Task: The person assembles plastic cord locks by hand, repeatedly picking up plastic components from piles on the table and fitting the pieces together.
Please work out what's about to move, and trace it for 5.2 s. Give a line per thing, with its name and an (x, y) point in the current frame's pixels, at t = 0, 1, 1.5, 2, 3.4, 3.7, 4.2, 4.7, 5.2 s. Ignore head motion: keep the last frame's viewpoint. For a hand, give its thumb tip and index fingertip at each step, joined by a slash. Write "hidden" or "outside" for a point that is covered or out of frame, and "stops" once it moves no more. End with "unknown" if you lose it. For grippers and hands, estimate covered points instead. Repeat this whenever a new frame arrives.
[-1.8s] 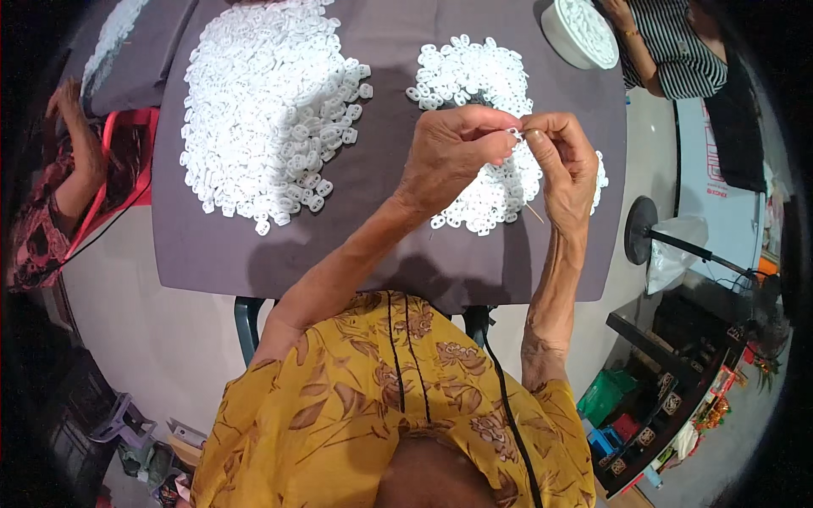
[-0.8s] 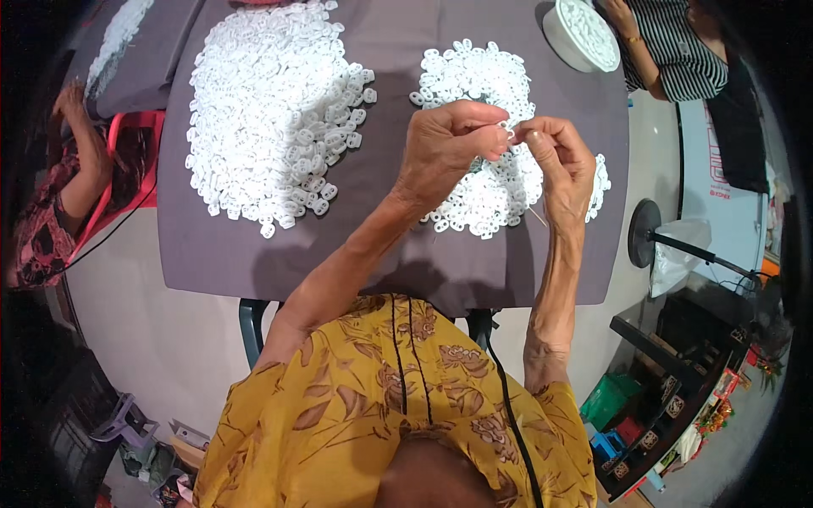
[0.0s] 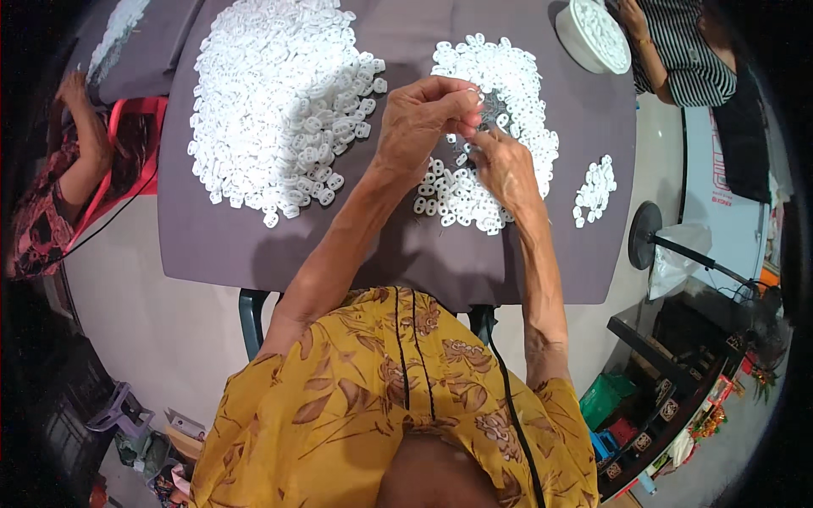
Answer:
small white plastic cord lock plunger: (479, 94) (511, 125) (508, 123) (510, 123) (514, 127) (515, 127) (517, 131) stops
left hand: (470, 93)/(475, 95) (506, 124)/(510, 120) (504, 125)/(509, 118) (512, 130)/(515, 124) (522, 136)/(525, 137) (524, 137)/(524, 136) (518, 139)/(519, 140) (520, 139)/(525, 138) (519, 144)/(521, 133)
right hand: (480, 155)/(474, 139) (530, 153)/(530, 142) (525, 142)/(524, 132) (546, 141)/(542, 122) (549, 131)/(542, 112) (548, 130)/(540, 111) (547, 133)/(539, 116) (545, 133)/(543, 116) (539, 138)/(535, 122)

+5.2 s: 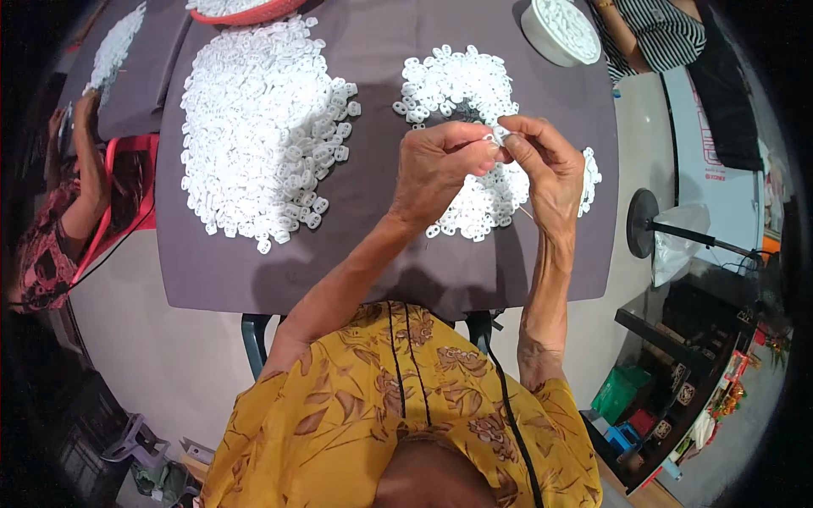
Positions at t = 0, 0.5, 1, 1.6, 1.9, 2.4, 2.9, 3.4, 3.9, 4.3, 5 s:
white plastic cord lock housing: (500, 133) (496, 140) (489, 146) (492, 149) (490, 150) (488, 153) (488, 157) (474, 144) hidden hidden hidden
left hand: (490, 148)/(491, 137) (487, 146)/(491, 139) (482, 132)/(488, 144) (482, 137)/(488, 148) (482, 136)/(486, 151) (479, 141)/(485, 153) (482, 144)/(485, 158) (457, 131)/(465, 140) (275, 114)/(276, 114) (387, 136)/(386, 132) (408, 114)/(413, 114)
right hand: (508, 140)/(503, 124) (499, 146)/(495, 132) (482, 155)/(493, 129) (482, 158)/(493, 136) (479, 161)/(492, 138) (477, 163)/(490, 146) (479, 163)/(491, 151) (469, 160)/(481, 144) (439, 149)/(442, 140) (452, 144)/(452, 149) (446, 162)/(449, 158)

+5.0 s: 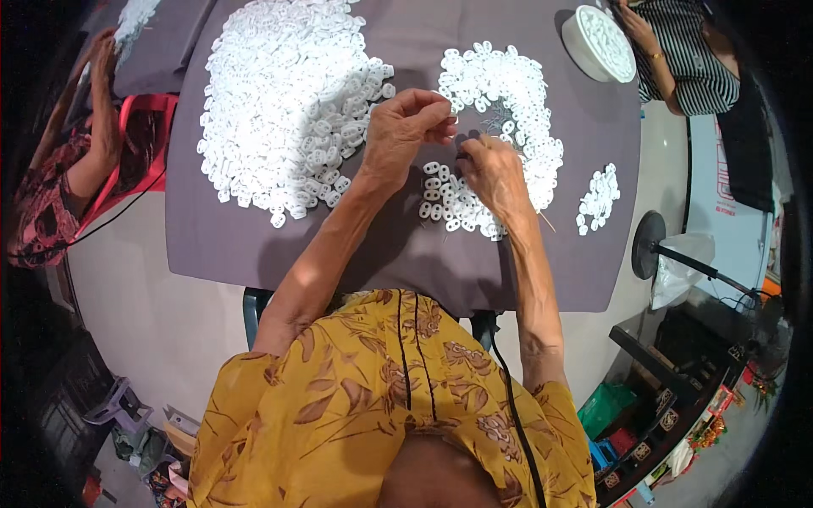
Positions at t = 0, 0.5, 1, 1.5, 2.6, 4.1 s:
left hand: (443, 104)/(447, 105) (449, 115)/(449, 115) (449, 114)/(452, 114) (458, 122)/(461, 119) (497, 147)/(498, 135) (501, 132)/(502, 127)
right hand: (471, 158)/(475, 153) (499, 152)/(491, 143) (501, 150)/(496, 141) (483, 159)/(485, 157) (508, 150)/(509, 152) (515, 144)/(512, 140)

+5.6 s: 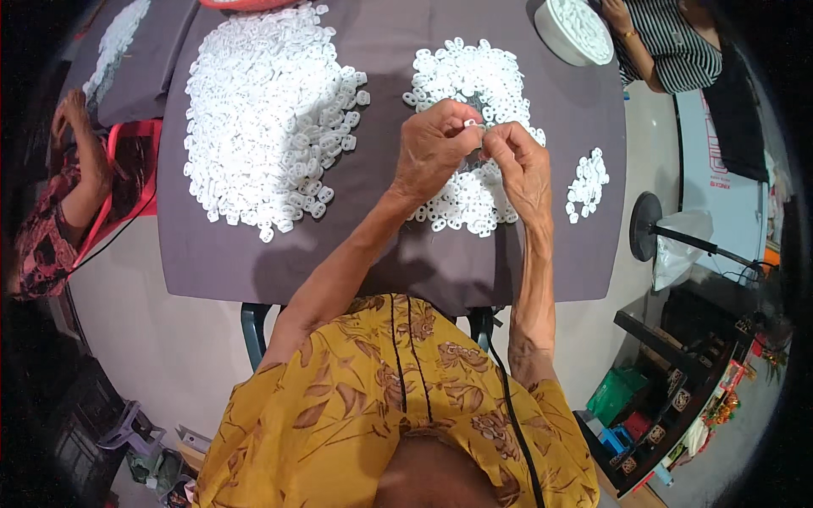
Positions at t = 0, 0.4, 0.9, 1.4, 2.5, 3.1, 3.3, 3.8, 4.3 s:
small white plastic cord lock plunger: (471, 123) (474, 129) (505, 133) (505, 132) (498, 123) (501, 130) (499, 129) (454, 98) (416, 160)
left hand: (475, 134)/(475, 124) (468, 134)/(470, 122) (503, 137)/(507, 129) (504, 139)/(508, 130) (497, 129)/(500, 119) (498, 136)/(502, 126) (497, 135)/(502, 129) (454, 103)/(457, 96) (411, 162)/(416, 157)
right hand: (491, 136)/(487, 146) (497, 138)/(492, 134) (526, 134)/(518, 129) (521, 136)/(517, 130) (519, 129)/(515, 121) (517, 133)/(516, 126) (516, 132)/(515, 128) (515, 147)/(517, 134) (484, 146)/(483, 129)

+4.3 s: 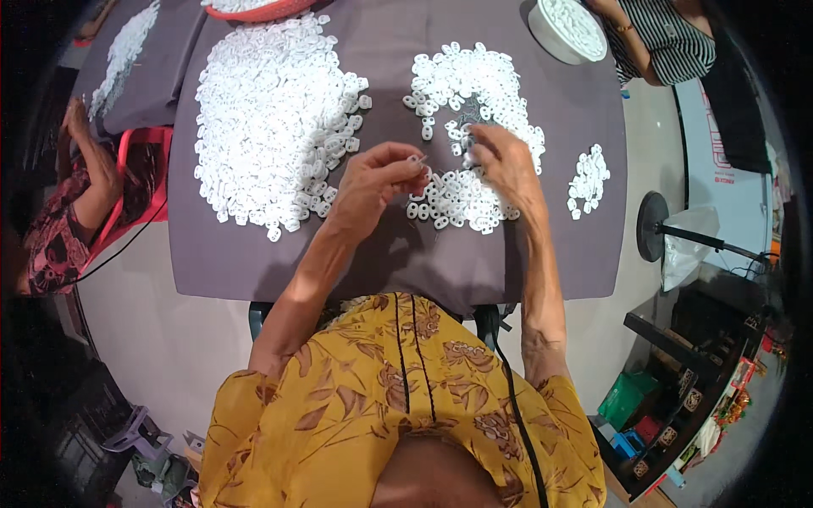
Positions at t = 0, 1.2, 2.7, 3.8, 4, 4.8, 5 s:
small white plastic cord lock plunger: (417, 160) (402, 210) (398, 207) (460, 139) (467, 143) (413, 119) (406, 117)
left hand: (412, 162)/(417, 157) (400, 212)/(406, 209) (398, 210)/(402, 207) (461, 144)/(463, 140) (469, 149)/(470, 146) (413, 122)/(417, 121) (407, 120)/(411, 119)
right hand: (484, 146)/(482, 130) (516, 281)/(528, 270) (475, 149)/(475, 125) (480, 146)/(474, 138) (484, 147)/(478, 138) (466, 140)/(465, 136) (460, 144)/(463, 141)

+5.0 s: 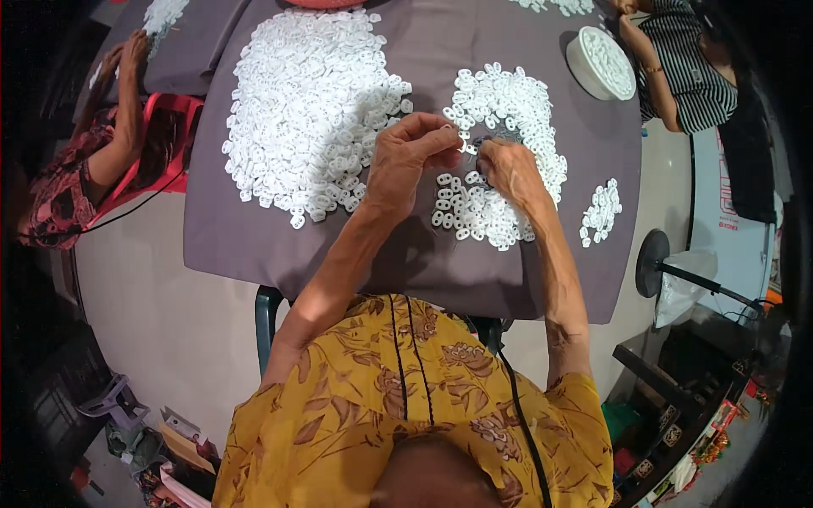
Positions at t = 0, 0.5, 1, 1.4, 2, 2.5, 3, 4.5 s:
small white plastic cord lock plunger: (448, 128) (448, 128) (451, 130) (450, 130) (448, 131) (476, 125) (527, 130) (530, 128)
white plastic cord lock housing: hidden hidden hidden hidden hidden (516, 142) (540, 147) (557, 129)
right hand: (488, 160)/(490, 158) (480, 155)/(477, 146) (490, 149)/(486, 139) (489, 149)/(488, 142) (494, 169)/(491, 160) (519, 151)/(516, 140) (549, 158)/(547, 140) (565, 134)/(558, 106)

